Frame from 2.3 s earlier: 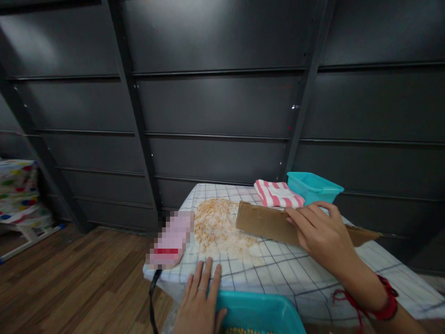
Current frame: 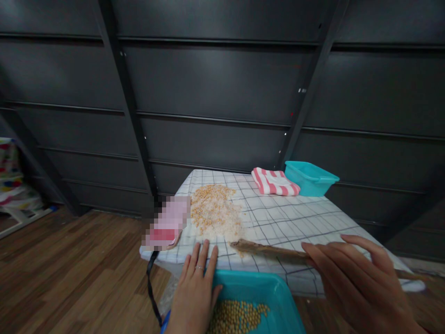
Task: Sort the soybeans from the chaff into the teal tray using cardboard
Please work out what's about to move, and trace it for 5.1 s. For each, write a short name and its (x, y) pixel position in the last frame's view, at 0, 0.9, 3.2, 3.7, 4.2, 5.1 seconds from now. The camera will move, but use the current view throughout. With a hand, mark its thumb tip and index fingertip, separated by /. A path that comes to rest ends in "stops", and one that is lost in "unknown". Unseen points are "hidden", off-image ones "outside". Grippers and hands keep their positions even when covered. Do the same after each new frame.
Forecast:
brown cardboard sheet: (309, 258) (314, 264) (299, 256) (300, 254) (292, 250) (278, 242)
left hand: (209, 277)/(217, 248) (209, 277)/(216, 248) (201, 280)/(228, 259) (201, 280)/(227, 260) (202, 280)/(225, 261) (199, 280)/(221, 263)
right hand: (326, 262)/(303, 252) (338, 271)/(316, 261) (328, 277)/(307, 269) (331, 271)/(313, 266) unknown

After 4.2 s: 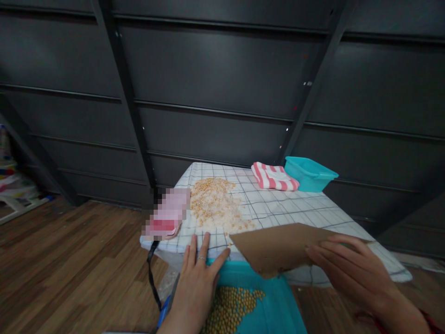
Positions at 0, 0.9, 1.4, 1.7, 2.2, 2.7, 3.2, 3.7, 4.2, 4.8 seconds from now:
brown cardboard sheet: (293, 241) (280, 233) (304, 239) (320, 242) (311, 266) (315, 270) (290, 229) (267, 246) (245, 232) (235, 212)
left hand: (203, 268)/(226, 250) (201, 268)/(222, 252) (203, 269)/(222, 246) (209, 268)/(217, 241) (211, 268)/(215, 240) (208, 268)/(215, 241) (208, 268)/(213, 241) (204, 270)/(211, 246) (204, 270)/(210, 249) (202, 269)/(211, 242)

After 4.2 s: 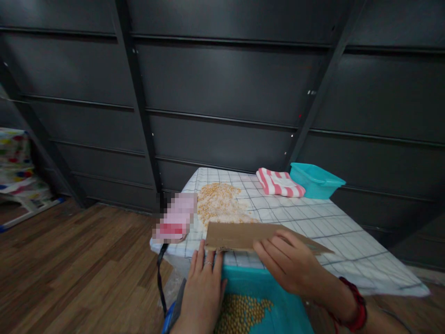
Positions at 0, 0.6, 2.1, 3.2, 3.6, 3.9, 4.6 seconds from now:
brown cardboard sheet: (259, 237) (248, 217) (271, 199) (259, 205) (262, 209) (264, 212) (270, 214)
left hand: (216, 274)/(221, 253) (214, 273)/(222, 246) (227, 272)/(234, 244) (218, 274)/(227, 245) stops
right hand: (268, 259)/(253, 246) (252, 225)/(244, 221) (285, 192)/(272, 191) (273, 199)/(256, 198) (278, 201)/(262, 200) (281, 205)/(264, 203) (286, 205)/(272, 203)

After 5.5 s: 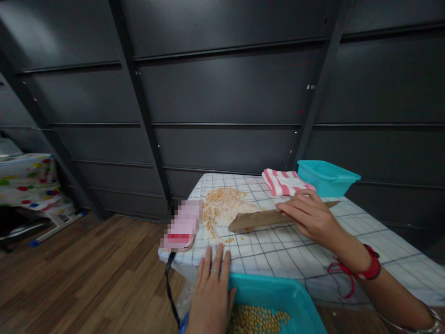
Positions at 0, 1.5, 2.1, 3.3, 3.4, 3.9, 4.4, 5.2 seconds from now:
brown cardboard sheet: (277, 217) (269, 228) (266, 228) (270, 232) (271, 232) (271, 232) (271, 233) (291, 234)
left hand: (223, 282)/(230, 252) (221, 281)/(229, 252) (220, 282)/(228, 252) (221, 282)/(226, 252) (220, 282)/(226, 252) (220, 282)/(229, 254) (220, 281)/(229, 255) (223, 278)/(221, 246)
right hand: (288, 210)/(275, 208) (282, 221)/(268, 220) (280, 223)/(263, 219) (284, 224)/(269, 224) (284, 225)/(270, 225) (284, 226)/(271, 226) (284, 225)/(269, 226) (305, 226)/(291, 227)

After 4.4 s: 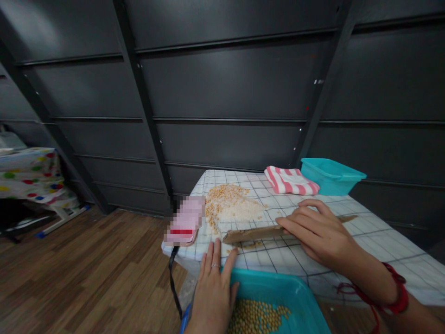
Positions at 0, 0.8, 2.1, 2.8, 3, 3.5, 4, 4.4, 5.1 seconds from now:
brown cardboard sheet: (280, 231) (302, 233) (300, 231) (295, 255) (309, 271) (318, 223) (318, 213) (314, 218) (313, 219)
left hand: (225, 277)/(233, 251) (228, 273)/(226, 242) (232, 273)/(228, 244) (227, 273)/(222, 244) (226, 274)/(222, 244) (228, 275)/(223, 245) (229, 277)/(235, 247) stops
right hand: (294, 223)/(278, 224) (316, 224)/(302, 225) (308, 228)/(293, 226) (311, 255)/(297, 260) (333, 272)/(305, 267) (323, 213)/(313, 212) (317, 204)/(310, 202) (316, 210)/(307, 207) (315, 212)/(305, 210)

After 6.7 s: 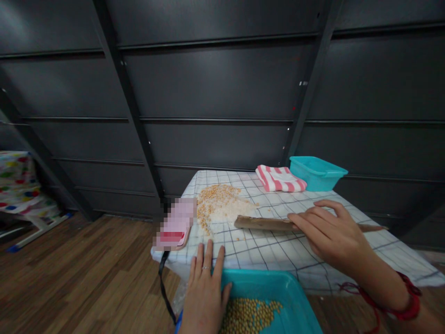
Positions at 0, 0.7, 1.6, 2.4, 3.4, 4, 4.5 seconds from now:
brown cardboard sheet: (296, 225) (315, 236) (300, 226) (327, 242) (342, 233) (335, 226) (333, 228)
right hand: (300, 222)/(288, 221) (327, 229)/(311, 228) (310, 222)/(300, 221) (347, 238)/(324, 236) (362, 224)/(337, 222) (349, 218)/(328, 216) (346, 220)/(325, 220)

